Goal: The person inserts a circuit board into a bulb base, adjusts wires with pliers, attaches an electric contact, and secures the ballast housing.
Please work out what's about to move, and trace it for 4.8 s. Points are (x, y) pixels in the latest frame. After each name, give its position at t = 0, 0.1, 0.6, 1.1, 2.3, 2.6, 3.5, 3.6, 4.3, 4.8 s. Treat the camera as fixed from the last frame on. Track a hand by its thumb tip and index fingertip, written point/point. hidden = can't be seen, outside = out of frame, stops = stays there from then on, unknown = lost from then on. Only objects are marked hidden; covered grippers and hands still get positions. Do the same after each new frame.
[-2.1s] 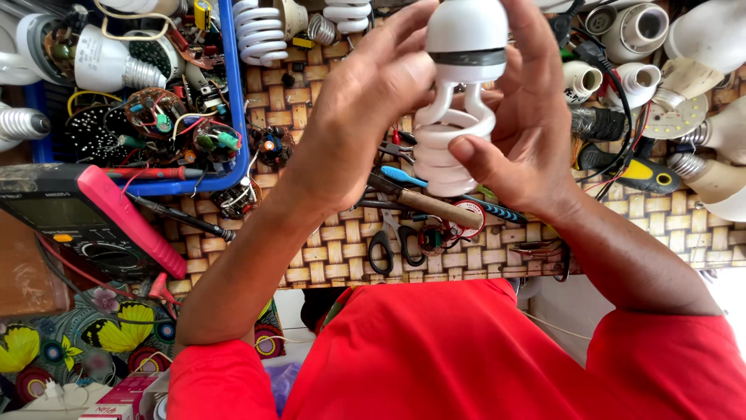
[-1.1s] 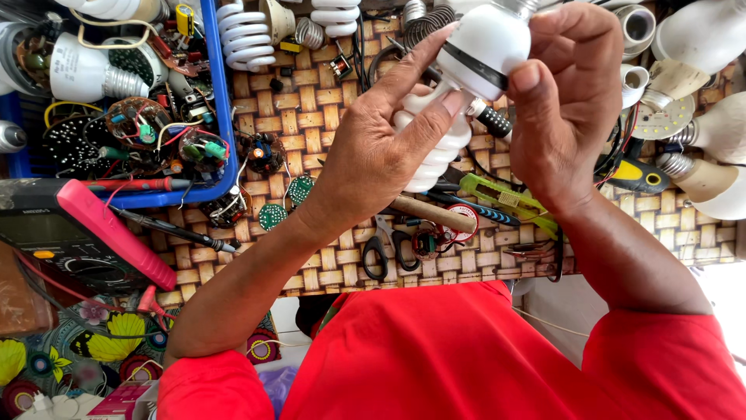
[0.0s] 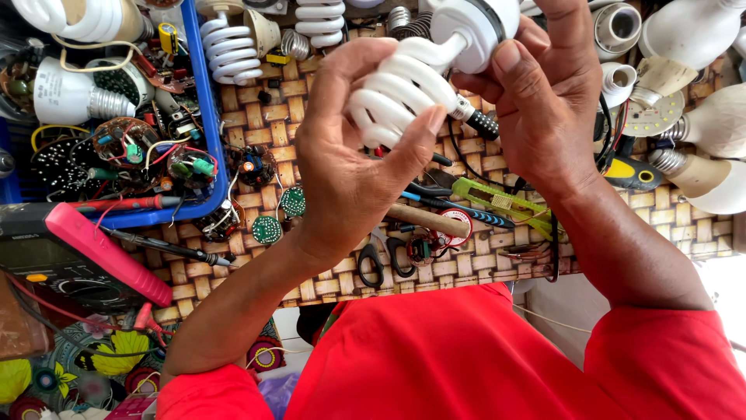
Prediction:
large white spiral CFL bulb: (429, 63) (427, 60) (427, 95) (439, 131) (432, 116) (415, 118) (390, 133) (391, 135) (406, 151) (408, 149)
left hand: (439, 119)/(386, 48) (432, 113)/(382, 51) (459, 169)/(375, 80) (465, 198)/(405, 158) (451, 188)/(375, 130) (437, 189)/(354, 111) (465, 143)/(411, 75) (465, 148)/(412, 78) (479, 166)/(410, 86) (475, 175)/(407, 83)
right hand: (505, 51)/outside (507, 50)/outside (500, 68)/(488, 12) (513, 71)/(476, 26) (529, 45)/outside (447, 113)/(481, 38) (459, 147)/(464, 57) (463, 148)/(464, 55) (489, 163)/(460, 67) (492, 150)/(457, 67)

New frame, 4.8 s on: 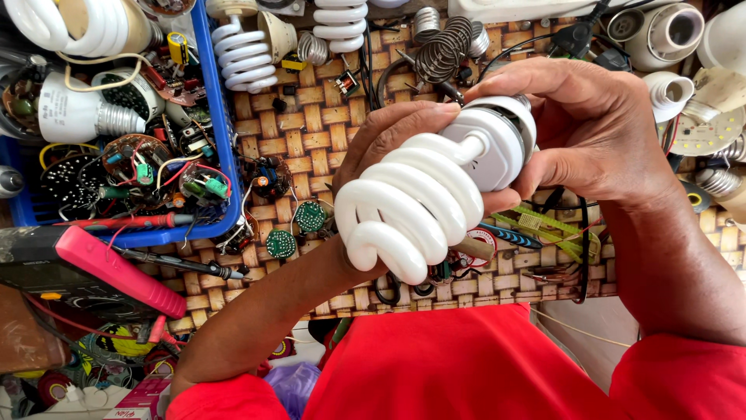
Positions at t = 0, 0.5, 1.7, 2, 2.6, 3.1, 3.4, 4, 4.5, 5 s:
large white spiral CFL bulb: (436, 181) (438, 179) (454, 197) (456, 201) (458, 201) (459, 203) (458, 201) (424, 147) (429, 148) (439, 167)
left hand: (511, 215)/(441, 115) (507, 230)/(441, 115) (509, 199)/(447, 133) (511, 201)/(450, 139) (513, 200)/(453, 138) (516, 210)/(454, 143) (518, 207)/(453, 142) (497, 175)/(417, 102) (500, 165)/(427, 98) (516, 183)/(431, 118)
right hand: (532, 186)/(494, 88) (527, 186)/(491, 90) (551, 153)/(504, 78) (554, 153)/(501, 87) (566, 151)/(487, 93) (561, 139)/(482, 106) (564, 132)/(482, 108) (539, 95)/(503, 57) (527, 85)/(500, 62) (544, 89)/(513, 66)

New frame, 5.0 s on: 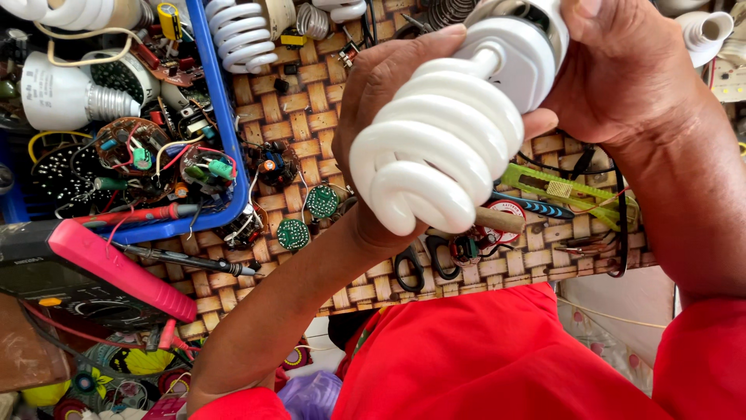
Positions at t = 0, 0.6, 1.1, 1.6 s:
large white spiral CFL bulb: (459, 114) (467, 116) (463, 102) (442, 79)
left hand: (551, 119)/(452, 42) (546, 133)/(449, 44) (533, 113)/(446, 27) (490, 121)/(467, 51)
right hand: (576, 7)/outside outside/(493, 10) outside (570, 29)/outside

